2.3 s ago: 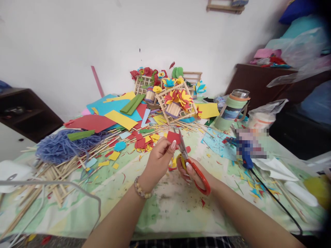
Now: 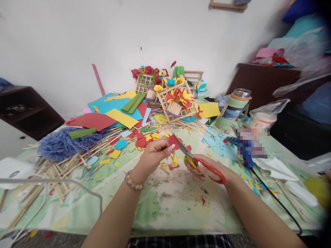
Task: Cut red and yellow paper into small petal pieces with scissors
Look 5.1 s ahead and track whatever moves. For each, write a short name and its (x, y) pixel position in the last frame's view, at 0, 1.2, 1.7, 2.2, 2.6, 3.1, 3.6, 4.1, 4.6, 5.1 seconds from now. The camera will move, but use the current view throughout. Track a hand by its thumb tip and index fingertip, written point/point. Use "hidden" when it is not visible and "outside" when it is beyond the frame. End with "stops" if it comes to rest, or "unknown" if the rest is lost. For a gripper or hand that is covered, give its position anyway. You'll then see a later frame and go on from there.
small red paper piece: (174, 142) (173, 145) (172, 146) (172, 146) (174, 149) (173, 141) stops
left hand: (179, 146)/(170, 155) (175, 148)/(166, 156) (171, 149)/(163, 156) (172, 148)/(162, 155) (174, 151)/(164, 158) (179, 142)/(172, 152) (179, 141)/(175, 152) (180, 142)/(174, 153) (180, 141)/(176, 152) (179, 141)/(173, 153)
right hand: (197, 166)/(193, 172) (201, 169)/(201, 173) (202, 169)/(201, 173) (201, 169)/(201, 173) (201, 171)/(199, 173) (204, 159)/(194, 169) (197, 165)/(185, 175) (195, 164)/(188, 173) stops

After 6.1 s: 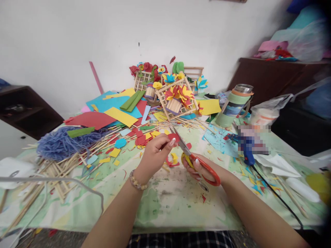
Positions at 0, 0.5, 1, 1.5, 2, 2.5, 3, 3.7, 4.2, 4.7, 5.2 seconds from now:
scissors with red and yellow handles: (191, 155) (193, 156) (194, 157) (194, 157) (195, 157) (198, 159) (199, 148) (207, 140) (212, 138) (217, 138) (217, 138)
small red paper piece: (173, 139) (174, 140) (175, 140) (175, 141) (175, 141) (175, 143) (177, 145) (148, 137) (138, 134) (140, 136) (149, 138)
left hand: (179, 139)/(170, 153) (179, 142)/(172, 153) (180, 144)/(176, 153) (179, 145)/(176, 154) (180, 145)/(176, 155) (180, 146)/(171, 158) (181, 148)/(170, 157) (144, 134)/(143, 130) (143, 139)/(138, 139) (140, 139)/(141, 140) (143, 136)/(142, 134)
right hand: (195, 162)/(188, 170) (200, 161)/(192, 173) (203, 164)/(192, 174) (203, 163)/(195, 175) (205, 165)/(198, 174) (204, 167)/(201, 173) (201, 155)/(198, 164) (203, 139)/(199, 152) (206, 140)/(200, 149) stops

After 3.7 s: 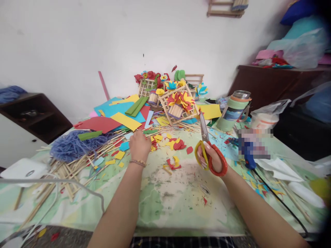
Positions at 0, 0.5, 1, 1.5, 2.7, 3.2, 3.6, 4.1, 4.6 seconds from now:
scissors with red and yellow handles: (206, 143) (211, 141) (216, 141) (216, 141) (207, 144) (202, 151) (195, 154) (187, 162) (188, 160)
small red paper piece: (151, 140) (141, 138) (143, 140) (152, 141) stops
small red paper rectangle: hidden hidden hidden hidden (189, 140) (184, 156) (177, 139) (170, 137) (176, 140)
left hand: (147, 137)/(146, 133) (146, 143)/(141, 142) (143, 142)/(144, 143) (146, 140)/(145, 138) (194, 146)/(186, 144) (189, 155)/(183, 161) (179, 142)/(177, 148) (175, 139)/(174, 143) (181, 142)/(178, 149)
right hand: (203, 142)/(199, 155) (206, 143)/(200, 152) (209, 143)/(202, 151) (208, 144)/(201, 151) (197, 145)/(196, 159) (189, 156)/(191, 164) (194, 159)/(187, 171) (188, 174)/(184, 176) (187, 168)/(184, 173)

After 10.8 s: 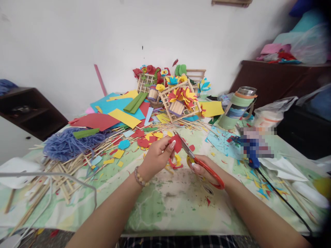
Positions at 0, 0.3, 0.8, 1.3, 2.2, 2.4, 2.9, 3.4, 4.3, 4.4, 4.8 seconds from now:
scissors with red and yellow handles: (192, 157) (194, 158) (195, 158) (200, 152) (200, 159) (196, 160) (211, 154) (206, 152) (191, 164) stops
small red paper rectangle: (176, 143) (174, 144) (174, 145) (183, 169) (184, 178) (184, 180) (190, 156) (179, 138) stops
left hand: (180, 142)/(173, 153) (178, 143)/(169, 155) (177, 143)/(167, 155) (189, 166)/(179, 174) (191, 173)/(182, 176) (193, 174)/(182, 177) (193, 155)/(185, 165) (185, 143)/(177, 152) (183, 142)/(176, 153) (182, 142)/(176, 153) (184, 143)/(175, 155)
right hand: (193, 166)/(196, 171) (192, 165)/(198, 171) (193, 165)/(200, 169) (191, 160)/(197, 170) (189, 173)/(190, 176) (189, 173)/(193, 180) (195, 156)/(195, 161) (197, 157)/(194, 168) (188, 173)/(185, 176) (189, 171)/(185, 176) (190, 171)/(186, 176)

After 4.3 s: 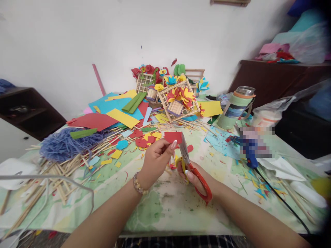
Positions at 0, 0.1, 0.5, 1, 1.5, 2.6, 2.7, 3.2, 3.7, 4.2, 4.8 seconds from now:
right hand: (186, 173)/(182, 176) (186, 172)/(183, 176) (187, 171)/(183, 177) (188, 170)/(182, 175) (189, 169)/(183, 174) (192, 172)/(187, 175) (192, 172)/(187, 175) (193, 172)/(187, 175) (192, 173)/(185, 174) (192, 172)/(186, 174) (194, 172)/(189, 175)

